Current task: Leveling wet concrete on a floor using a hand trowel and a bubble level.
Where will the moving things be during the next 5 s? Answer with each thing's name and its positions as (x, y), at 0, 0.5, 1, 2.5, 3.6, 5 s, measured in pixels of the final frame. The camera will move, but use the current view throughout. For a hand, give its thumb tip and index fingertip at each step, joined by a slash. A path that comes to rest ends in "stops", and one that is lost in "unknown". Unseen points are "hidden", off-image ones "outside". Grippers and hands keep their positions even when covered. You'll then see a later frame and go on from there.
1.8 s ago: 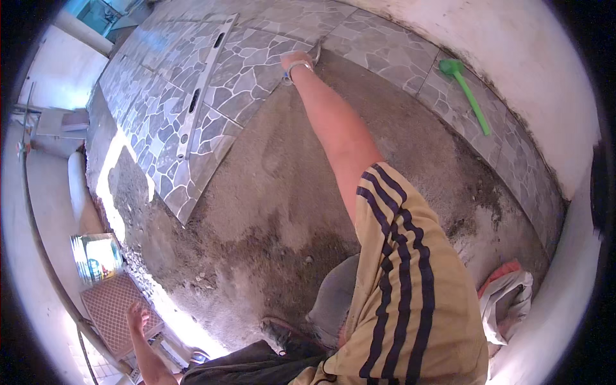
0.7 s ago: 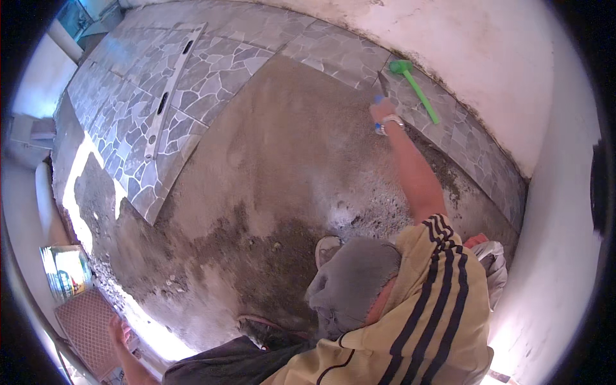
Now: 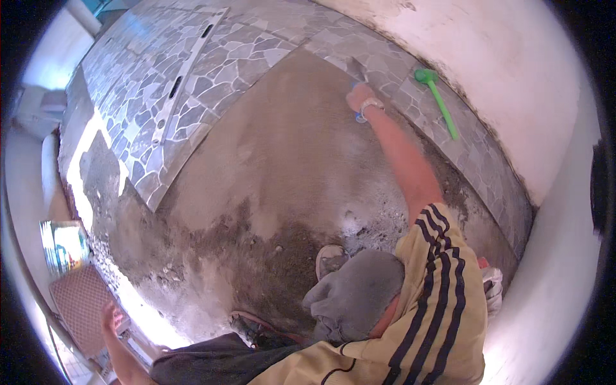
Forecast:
blue-handled trowel: (359, 82) (314, 65) (256, 137) (240, 182) (229, 169) (268, 187)
left hand: (105, 290)/(105, 289) (110, 313)/(110, 310) (108, 294)/(105, 289) (105, 250)/(101, 246) (99, 262)/(98, 258) (100, 244)/(98, 242)
right hand: (354, 96)/(359, 98) (313, 78)/(319, 76) (265, 159)/(272, 155) (245, 202)/(255, 201) (238, 182)/(245, 179) (272, 201)/(277, 196)

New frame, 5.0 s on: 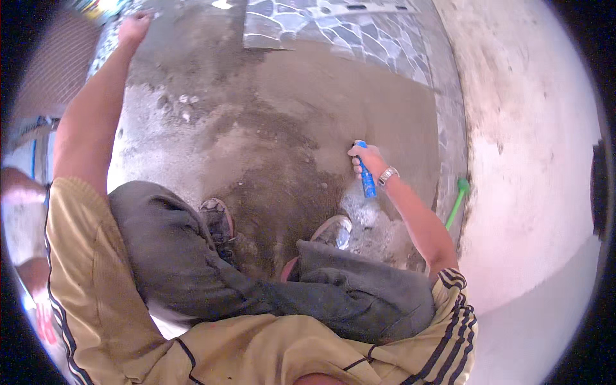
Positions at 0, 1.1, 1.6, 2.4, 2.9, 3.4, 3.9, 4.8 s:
blue-handled trowel: (358, 142) (300, 44) (274, 66) (371, 81) (348, 81) (318, 73) (372, 89) (328, 57)
left hand: (148, 15)/(146, 13) (196, 8)/(198, 5) (194, 8)/(195, 5) (152, 21)/(151, 18) (159, 19)/(157, 17) (160, 22)/(161, 20) (151, 24)/(151, 22) (168, 16)/(170, 13)
right hand: (350, 153)/(356, 153) (299, 61)/(307, 59) (261, 74)/(265, 76) (363, 91)/(364, 96) (349, 94)/(355, 93) (310, 87)/(317, 91) (359, 97)/(362, 107) (310, 64)/(320, 72)

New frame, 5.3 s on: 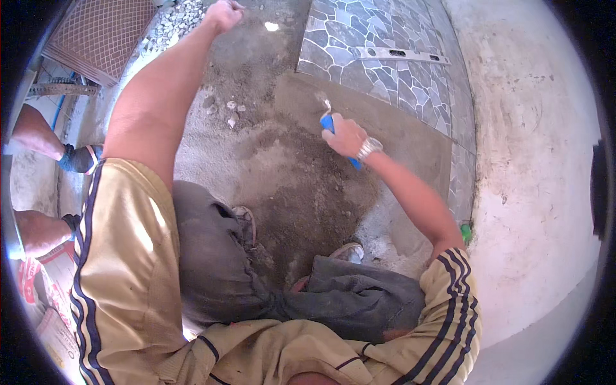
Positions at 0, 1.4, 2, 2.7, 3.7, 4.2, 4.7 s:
blue-handled trowel: (327, 114) (367, 164) (368, 174) (397, 248) (347, 220) (402, 186) (337, 158)
left hand: (233, 14)/(232, 13) (224, 21)/(223, 19) (239, 15)/(238, 11) (361, 45)/(360, 39) (280, 17)/(278, 13) (210, 26)/(211, 28) (207, 38)/(211, 37)
right hand: (329, 131)/(338, 126) (375, 168)/(379, 179) (371, 182)/(370, 184) (393, 255)/(389, 260) (353, 227)/(361, 225) (400, 192)/(401, 202) (341, 170)/(349, 173)

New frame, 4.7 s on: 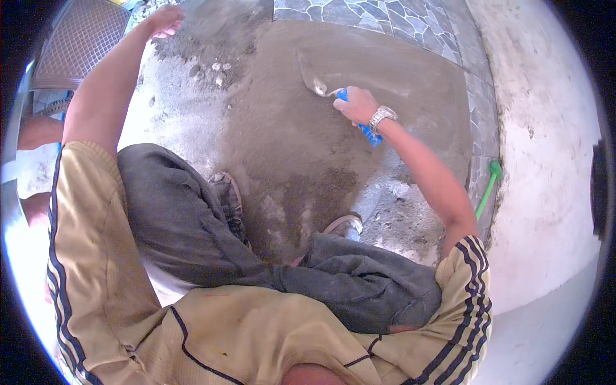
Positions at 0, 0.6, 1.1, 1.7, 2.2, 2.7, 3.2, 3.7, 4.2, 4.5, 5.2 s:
blue-handled trowel: (333, 93) (348, 164) (358, 172) (367, 183) (417, 222) (361, 205) (324, 201) (398, 202) (395, 157) (368, 153) (331, 154)
left hand: (181, 18)/(185, 16) (174, 18)/(177, 15) (182, 6)/(185, 7) (178, 8)/(183, 5) (176, 17)/(176, 18) (191, 14)/(189, 12) (171, 18)/(174, 13) (161, 14)/(168, 15) (175, 89)/(180, 71) (141, 176)/(142, 148) (179, 17)/(183, 13)
right hand: (339, 104)/(350, 107) (369, 170)/(375, 161) (369, 184)/(376, 175) (373, 201)/(376, 195) (412, 222)/(409, 231) (361, 213)/(364, 216) (331, 212)/(340, 207) (417, 215)/(418, 205) (416, 171)/(416, 156) (389, 172)/(392, 162) (350, 161)/(346, 149)

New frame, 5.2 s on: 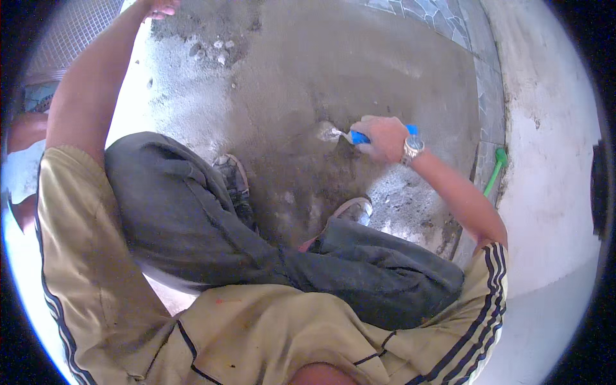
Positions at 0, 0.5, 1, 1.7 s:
blue-handled trowel: (346, 136) (341, 32) (309, 40) (303, 29)
left hand: outside (196, 3)/outside outside outside
right hand: (366, 144)/(362, 131) (346, 43)/(355, 39) (308, 43)/(313, 53) (299, 35)/(303, 43)

